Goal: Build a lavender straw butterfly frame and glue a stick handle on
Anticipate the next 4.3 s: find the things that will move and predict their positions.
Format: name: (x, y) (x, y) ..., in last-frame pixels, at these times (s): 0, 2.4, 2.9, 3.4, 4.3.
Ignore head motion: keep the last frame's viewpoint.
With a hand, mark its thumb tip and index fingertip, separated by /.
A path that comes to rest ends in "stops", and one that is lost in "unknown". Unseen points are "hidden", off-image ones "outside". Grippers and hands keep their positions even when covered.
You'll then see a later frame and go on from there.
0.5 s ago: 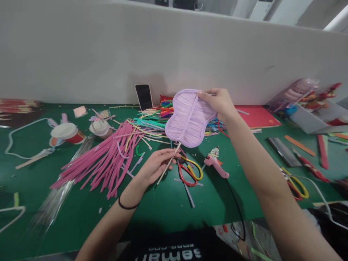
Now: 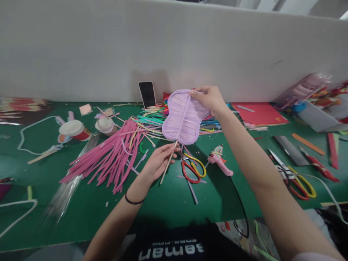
lavender straw butterfly frame: (185, 117) (165, 125) (166, 126) (163, 126) (162, 131)
wooden stick handle: (169, 162) hidden (161, 172) (160, 175) (164, 168)
left hand: (176, 148)/(178, 146) (163, 139)/(164, 152) (165, 141)/(166, 150) (162, 139)/(162, 150) (168, 145)/(173, 149)

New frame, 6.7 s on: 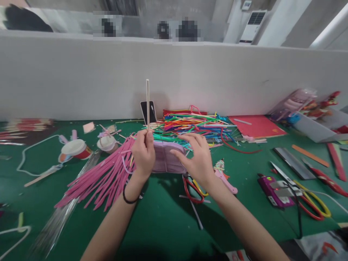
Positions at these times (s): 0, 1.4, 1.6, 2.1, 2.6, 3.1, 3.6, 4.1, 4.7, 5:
lavender straw butterfly frame: (166, 157) (169, 162) (168, 162) (168, 161) (168, 162) (172, 163) (172, 165) (169, 162) (166, 158) (161, 140)
wooden stick handle: (148, 109) (151, 124) (151, 125) (157, 124) (169, 122) (175, 124) (173, 127) (165, 123) (183, 206) (169, 209)
left hand: (151, 134)/(154, 134) (168, 145)/(168, 149) (169, 146)/(171, 150) (170, 145)/(168, 150) (171, 146)/(173, 149) (173, 149)/(179, 150) (175, 152)/(178, 152) (170, 148)/(172, 147) (166, 174)/(175, 167) (161, 174)/(172, 173)
right hand: (172, 150)/(175, 142) (173, 154)/(171, 151) (173, 155)/(171, 151) (172, 143)/(169, 139) (169, 139)/(163, 139) (169, 132)/(165, 130) (168, 134)/(170, 137) (173, 136)/(173, 128) (176, 154)/(170, 161) (167, 163)/(165, 156)

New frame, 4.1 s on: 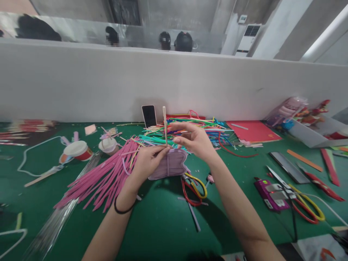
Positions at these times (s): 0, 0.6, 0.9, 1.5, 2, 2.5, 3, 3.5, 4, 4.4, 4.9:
lavender straw butterfly frame: (169, 163) (167, 160) (162, 143) (181, 134) (181, 131) (179, 131) (178, 132) (177, 133) (182, 140) (176, 157) (176, 157)
wooden stick handle: (165, 126) (181, 206) (168, 208) (163, 177) (164, 177) (165, 176) (165, 175) (165, 176) (147, 178) (146, 166) (165, 169)
left hand: (170, 150)/(172, 149) (165, 174)/(174, 168) (161, 175)/(172, 174) (163, 168)/(173, 160) (170, 164)/(166, 156) (172, 164)/(170, 161) (171, 163)/(171, 159) (171, 164)/(170, 160) (150, 162)/(149, 159) (141, 153)/(138, 150) (159, 171)/(159, 159)
right hand: (174, 138)/(173, 131) (175, 156)/(170, 162) (167, 164)/(165, 158) (172, 155)/(174, 148) (174, 152)/(176, 145) (172, 153)/(174, 146) (172, 152)/(172, 148) (171, 152)/(171, 147) (184, 146)/(182, 144) (172, 177)/(170, 172) (172, 178)/(170, 185)

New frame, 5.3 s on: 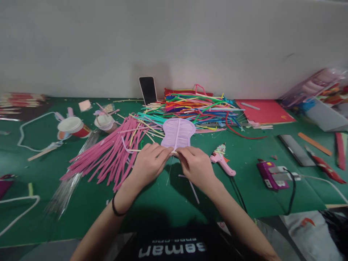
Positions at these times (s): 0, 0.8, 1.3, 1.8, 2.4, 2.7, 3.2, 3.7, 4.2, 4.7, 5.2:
wooden stick handle: (174, 152) (175, 156) (177, 152) (180, 148) (176, 146) (184, 154) (185, 153) (183, 151) (181, 149) (185, 145) (187, 146)
scissors with red and yellow handles: (191, 169) (190, 166) (222, 186) (207, 168) (194, 172) (193, 171) (193, 169) (191, 167) (191, 167) (195, 163) (196, 165)
left hand: (170, 155)/(173, 150) (174, 160)/(174, 160) (171, 157)/(173, 156) (179, 153)/(182, 155) (173, 150)/(176, 153) (182, 158)/(184, 161) (182, 158)/(183, 161) (177, 157)/(179, 151) (179, 151)/(179, 156) (181, 150)/(181, 149) (183, 149)/(181, 151)
right hand: (178, 155)/(176, 155) (192, 168)/(198, 166) (222, 188)/(223, 185) (191, 169)/(199, 170) (178, 185)/(188, 170) (184, 177)/(186, 174) (183, 173)/(188, 175) (182, 165)/(188, 175) (183, 162)/(188, 169) (187, 158)/(192, 169) (189, 159)/(191, 167)

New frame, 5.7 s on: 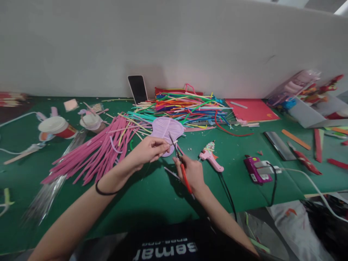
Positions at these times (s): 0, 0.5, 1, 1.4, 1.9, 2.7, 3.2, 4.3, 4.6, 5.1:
wooden stick handle: (170, 144) (170, 142) (168, 140) (168, 142) (167, 139) (165, 146) (170, 150) (165, 150) (165, 154) (141, 155)
scissors with red and yellow handles: (181, 164) (180, 163) (180, 160) (179, 163) (178, 162) (190, 172) (187, 175) stops
left hand: (170, 145)/(167, 154) (166, 147)/(168, 149) (167, 144)/(165, 145) (167, 143)/(162, 153) (165, 142)/(166, 145) (168, 149)/(168, 152) (170, 155)/(172, 160) (166, 152)/(168, 153) (167, 158)/(169, 161) (135, 150)/(136, 165)
right hand: (174, 158)/(178, 166) (173, 157)/(178, 168) (173, 156)/(178, 166) (173, 159)/(177, 166) (172, 158)/(177, 165) (188, 167)/(190, 169) (172, 149)/(175, 161) (174, 151)/(173, 151) (166, 154)/(171, 156) (156, 163)/(155, 164)

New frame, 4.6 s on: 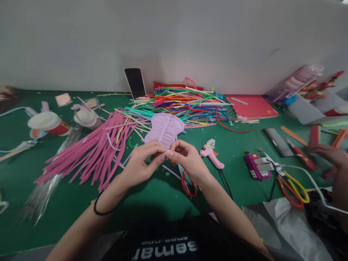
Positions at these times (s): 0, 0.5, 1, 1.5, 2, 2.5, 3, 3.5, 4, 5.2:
lavender straw butterfly frame: (164, 130) (164, 130) (163, 132) (163, 133) (161, 132) (160, 127) (160, 137) (166, 136) stops
wooden stick handle: (166, 152) (141, 154) (118, 155) (134, 176) (121, 172) (110, 133) (145, 101) (156, 105) (150, 91) (163, 91)
left hand: (168, 156)/(170, 159) (134, 148)/(135, 163) (107, 140)/(115, 162) (123, 179)/(127, 168) (123, 181)/(135, 168) (100, 130)/(129, 138) (147, 91)/(154, 108) (156, 92)/(162, 110) (156, 80)/(165, 87) (175, 85)/(179, 88)
right hand: (167, 152)/(172, 154) (156, 161)/(155, 162) (159, 148)/(155, 151) (159, 147)/(160, 149) (161, 138)/(159, 144) (169, 126)/(156, 134) (174, 119)/(165, 125) (179, 121)/(174, 115) (176, 122)/(170, 116) (168, 124)/(167, 122)

